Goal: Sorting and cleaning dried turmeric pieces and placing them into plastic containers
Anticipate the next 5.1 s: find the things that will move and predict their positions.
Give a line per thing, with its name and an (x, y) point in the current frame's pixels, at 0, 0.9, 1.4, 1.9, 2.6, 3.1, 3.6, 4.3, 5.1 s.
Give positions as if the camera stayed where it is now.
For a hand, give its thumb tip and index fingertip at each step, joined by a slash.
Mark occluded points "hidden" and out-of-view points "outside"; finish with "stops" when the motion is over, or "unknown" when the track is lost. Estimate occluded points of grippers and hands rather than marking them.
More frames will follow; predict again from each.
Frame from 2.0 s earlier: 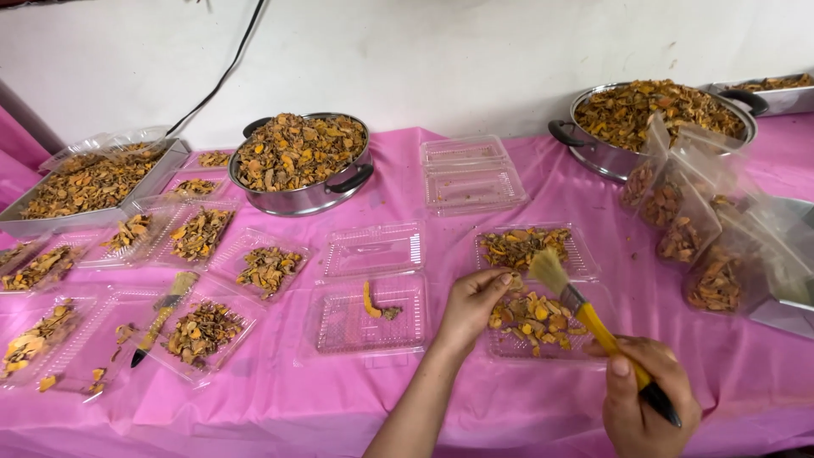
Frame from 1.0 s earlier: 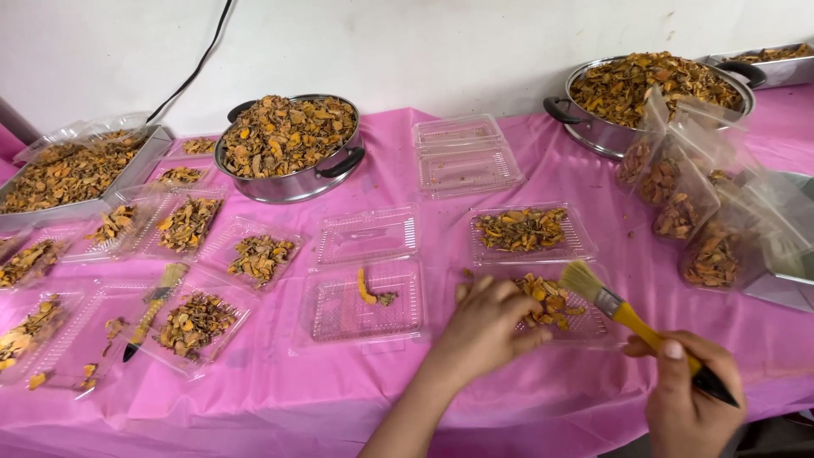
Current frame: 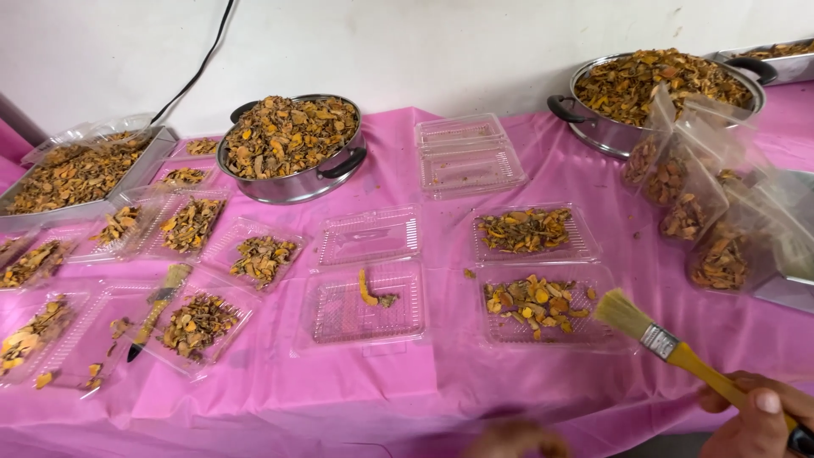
yellow-handled paintbrush: (697, 365) (618, 321) (597, 331) (652, 335) (662, 357) (592, 326) (580, 334) (624, 326) (651, 311)
dark turmeric chunk: hidden (538, 243) (540, 252) (453, 239) (378, 324) stops
reddish turmeric slice: hidden hidden hidden hidden hidden (518, 268) (515, 272) (457, 257) (310, 323)
left hand: outside/(560, 453) (528, 230)/(540, 238) (537, 242)/(544, 262) (461, 242)/(461, 249) (510, 303)/(506, 304) (515, 264)/(523, 273) (524, 271)/(535, 274) (453, 259)/(467, 258) (511, 309)/(521, 309)
right hand: (769, 375)/(739, 386) (648, 337)/(624, 330) (625, 340)/(604, 349) (689, 346)/(664, 343) (702, 365)/(674, 366) (621, 351)/(607, 343) (623, 349)/(599, 339) (664, 327)/(636, 334) (698, 311)/(676, 315)

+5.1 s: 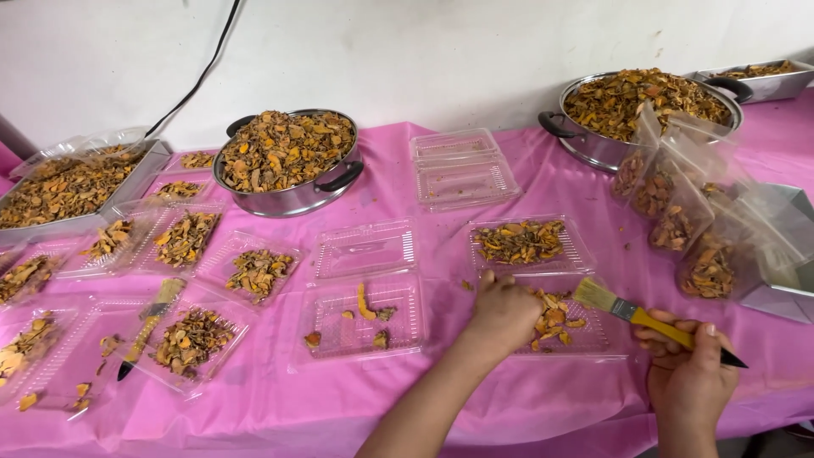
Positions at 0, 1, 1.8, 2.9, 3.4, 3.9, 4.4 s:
yellow-handled paintbrush: (654, 323) (581, 326) (659, 315) (649, 320) (641, 303) (645, 323) (669, 338)
narrow turmeric strip: hidden hidden (567, 193) (574, 185) (564, 270) (524, 243) (401, 308)
left hand: (515, 323)/(524, 323) (526, 278)/(538, 270) (559, 239)/(562, 236) (566, 194)/(578, 181) (564, 258)/(571, 269) (527, 244)/(530, 239) (480, 291)/(476, 285)
right hand: (700, 323)/(679, 327) (608, 345)/(585, 341) (719, 317)/(691, 319) (704, 312)/(678, 319) (711, 309)/(659, 329) (699, 329)/(660, 326) (727, 342)/(699, 349)

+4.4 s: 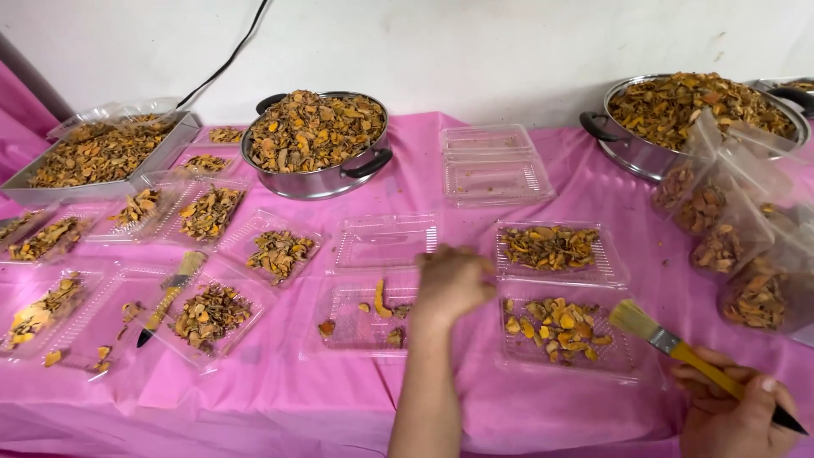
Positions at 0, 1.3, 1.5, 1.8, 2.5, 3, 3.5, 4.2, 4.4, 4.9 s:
yellow-handled paintbrush: (697, 363) (629, 363) (606, 364) (709, 364) (704, 359) (643, 390) (608, 376) (708, 361) (709, 361) (675, 362)
small turmeric chip: hidden (560, 288) (557, 287) (493, 298) (367, 319) stops
left hand: (500, 294)/(495, 287) (555, 291)/(566, 281) (552, 294)/(571, 285) (483, 274)/(493, 264) (515, 349)/(507, 349) (547, 305)/(547, 288) (539, 299)/(542, 286) (544, 330)/(549, 326) (538, 321)/(541, 320) (577, 298)/(582, 291)
right hand: (762, 375)/(730, 378) (660, 374)/(633, 364) (636, 377)/(605, 366) (778, 369)/(739, 371) (765, 361)/(736, 367) (716, 419)/(642, 383) (631, 380)/(607, 371) (768, 366)/(737, 369) (764, 367)/(738, 371) (739, 409)/(693, 386)

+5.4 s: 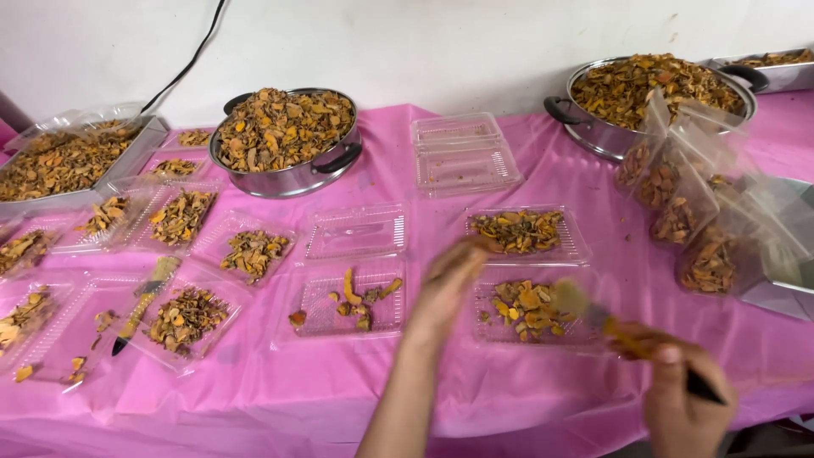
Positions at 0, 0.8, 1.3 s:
yellow-handled paintbrush: (628, 338) (672, 324) (573, 327)
left hand: (481, 257)/(496, 247) (518, 283)/(517, 287) (511, 267)/(523, 257)
right hand: (661, 348)/(634, 345) (721, 329)/(690, 333) (599, 343)/(569, 342)

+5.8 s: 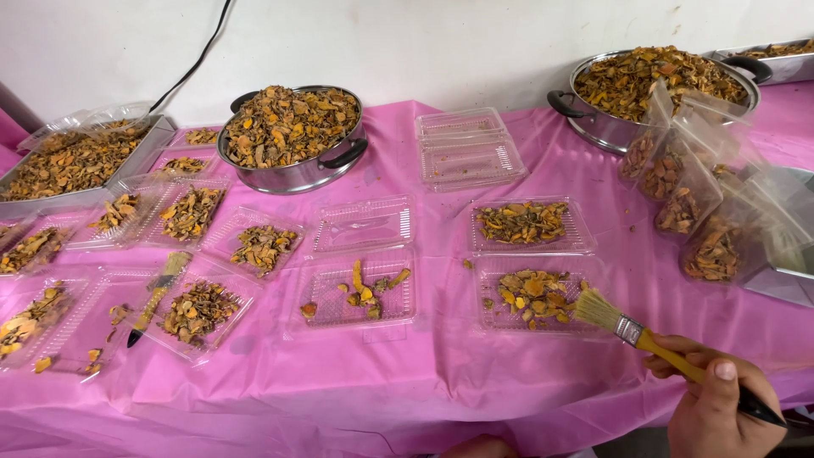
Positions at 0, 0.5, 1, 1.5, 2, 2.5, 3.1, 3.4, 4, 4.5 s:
yellow-handled paintbrush: (664, 354) (663, 359) (655, 354) (653, 357) (652, 344) (579, 349) (664, 304) (661, 306) (592, 288) (596, 312)
broad turmeric slice: hidden hidden hidden hidden hidden hidden hidden hidden (534, 231) (519, 238)
right hand: (725, 364)/(695, 370) (723, 368)/(695, 376) (714, 362)/(685, 371) (708, 360)/(677, 369) (716, 392)/(663, 356) (602, 375)/(573, 367) (714, 309)/(689, 311) (706, 308)/(682, 314) (618, 315)/(588, 314) (635, 318)/(609, 324)

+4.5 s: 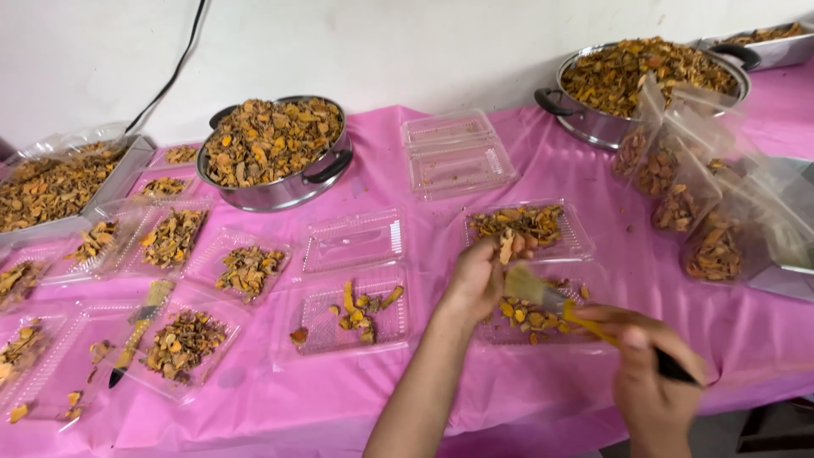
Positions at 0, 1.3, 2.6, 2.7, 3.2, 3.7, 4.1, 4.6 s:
yellow-handled paintbrush: (590, 322) (642, 310) (577, 332) (559, 315) (617, 316) (661, 297) (653, 304) (595, 317)
broad turmeric slice: (507, 246) (339, 296) (339, 296) (339, 296) (339, 296) hidden hidden hidden
flat orange turmeric slice: hidden hidden (506, 259) (507, 255) (442, 256) (347, 303) hidden hidden
left hand: (506, 238)/(516, 251) (491, 299)/(495, 304) (511, 248)/(526, 257) (511, 248)/(524, 257) (437, 244)/(441, 244) (490, 295)/(473, 293) (519, 287)/(507, 305) (502, 254)/(523, 266)
right hand: (631, 329)/(605, 334) (692, 305)/(665, 312) (628, 365)/(598, 352) (586, 365)/(560, 346) (648, 335)/(630, 335) (712, 302)/(691, 302) (699, 301)/(676, 310) (649, 348)/(614, 339)

